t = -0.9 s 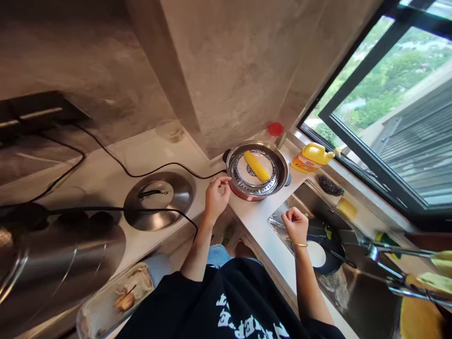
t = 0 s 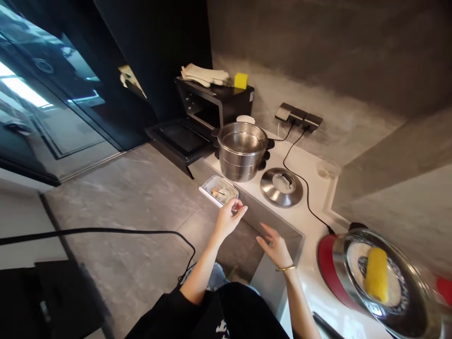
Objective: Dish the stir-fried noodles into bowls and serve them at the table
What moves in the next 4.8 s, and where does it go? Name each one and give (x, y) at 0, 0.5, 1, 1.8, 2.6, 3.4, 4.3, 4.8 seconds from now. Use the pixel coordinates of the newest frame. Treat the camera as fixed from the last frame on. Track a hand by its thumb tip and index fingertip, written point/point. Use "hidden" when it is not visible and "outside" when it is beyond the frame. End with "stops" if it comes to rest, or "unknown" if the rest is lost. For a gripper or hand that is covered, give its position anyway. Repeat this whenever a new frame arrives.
left hand: (245, 207)/(242, 208) (192, 170)/(193, 171) (177, 157)/(179, 159) (223, 189)/(226, 189) (140, 175)/(145, 174) outside outside outside
right hand: (259, 239)/(259, 225) (208, 195)/(208, 191) (192, 179)/(192, 177) (218, 218)/(225, 211) (171, 188)/(179, 188) (41, 168)/(58, 168) outside outside

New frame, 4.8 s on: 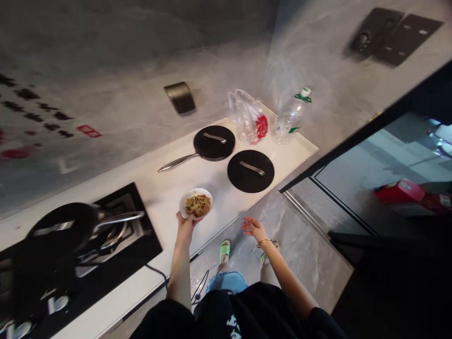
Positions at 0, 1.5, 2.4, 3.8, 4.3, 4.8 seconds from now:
small white bowl of noodles: (196, 203) outside outside outside outside outside
left hand: (196, 216)/(187, 210) outside outside outside outside outside
right hand: (244, 223)/(244, 220) outside outside outside outside outside

